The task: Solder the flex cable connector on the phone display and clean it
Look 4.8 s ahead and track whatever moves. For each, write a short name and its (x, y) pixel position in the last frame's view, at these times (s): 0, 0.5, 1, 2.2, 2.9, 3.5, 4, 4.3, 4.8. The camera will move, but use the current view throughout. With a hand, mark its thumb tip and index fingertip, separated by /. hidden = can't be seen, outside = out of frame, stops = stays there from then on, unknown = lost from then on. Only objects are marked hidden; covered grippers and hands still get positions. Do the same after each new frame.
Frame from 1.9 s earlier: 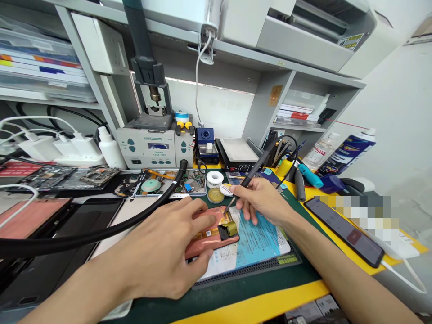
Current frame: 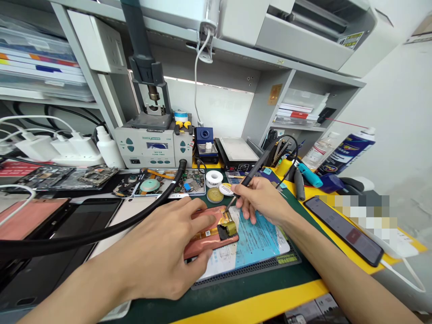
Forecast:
black soldering iron: (253, 173) (253, 173) (253, 174) (254, 173) (256, 170) (264, 170) (261, 171) (256, 172) (255, 170)
left hand: (208, 247)/(221, 231) (206, 250)/(212, 239) (207, 247)/(219, 232) (207, 247)/(222, 227) (207, 251)/(221, 228) (208, 254)/(224, 227) stops
right hand: (229, 188)/(238, 201) (230, 187)/(238, 201) (231, 187)/(237, 200) (231, 188)/(238, 200) (231, 184)/(240, 203) (238, 182)/(244, 199) (234, 193)/(237, 197) stops

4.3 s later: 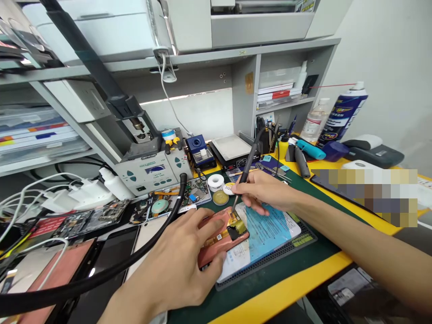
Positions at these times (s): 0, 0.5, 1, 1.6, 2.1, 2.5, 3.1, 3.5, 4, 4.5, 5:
right hand: (232, 189)/(244, 201) (232, 189)/(241, 193) (234, 190)/(237, 195) stops

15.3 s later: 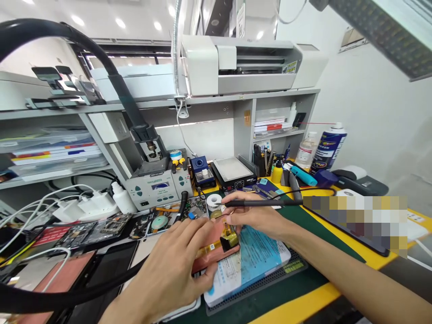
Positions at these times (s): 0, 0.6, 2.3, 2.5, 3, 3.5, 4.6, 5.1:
copper-backed phone display with flex cable: (211, 246) (210, 245) (194, 208) (188, 212) (188, 212) (186, 211) (190, 218) (191, 218)
black soldering iron: (258, 203) (261, 205) (270, 200) (269, 205) (271, 228) (265, 239) (262, 215) (256, 218)
left hand: (207, 257)/(216, 225) (206, 258)/(217, 223) (210, 205)/(205, 197) (206, 201)/(198, 188) (200, 204)/(208, 197) (199, 205)/(203, 199) (194, 212)/(203, 209) (197, 212)/(206, 209)
right hand: (226, 220)/(223, 204) (226, 212)/(226, 204) (234, 206)/(233, 191) (229, 213)/(229, 201) (223, 226)/(223, 211) (220, 232)/(220, 215) (233, 226)/(236, 225) (225, 228)/(232, 231)

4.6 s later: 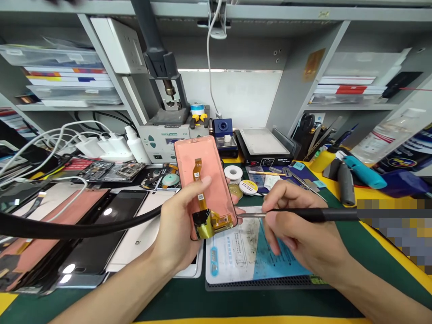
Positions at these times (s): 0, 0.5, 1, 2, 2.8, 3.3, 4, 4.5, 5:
black soldering iron: (321, 215) (309, 217) (310, 219) (310, 222) (310, 223) (311, 227) stops
left hand: (211, 180)/(223, 180) (214, 181)/(227, 181) (219, 184)/(229, 178) (219, 185)/(232, 184) (221, 186)/(231, 190) (222, 186)/(234, 186) (223, 188)/(233, 186) (223, 187)/(232, 191) (223, 189)/(233, 196)
right hand: (262, 213)/(268, 214) (251, 214)/(259, 219) (249, 217)/(261, 226) (246, 224)/(258, 229) (246, 220)/(259, 229) (246, 226)/(259, 232) stops

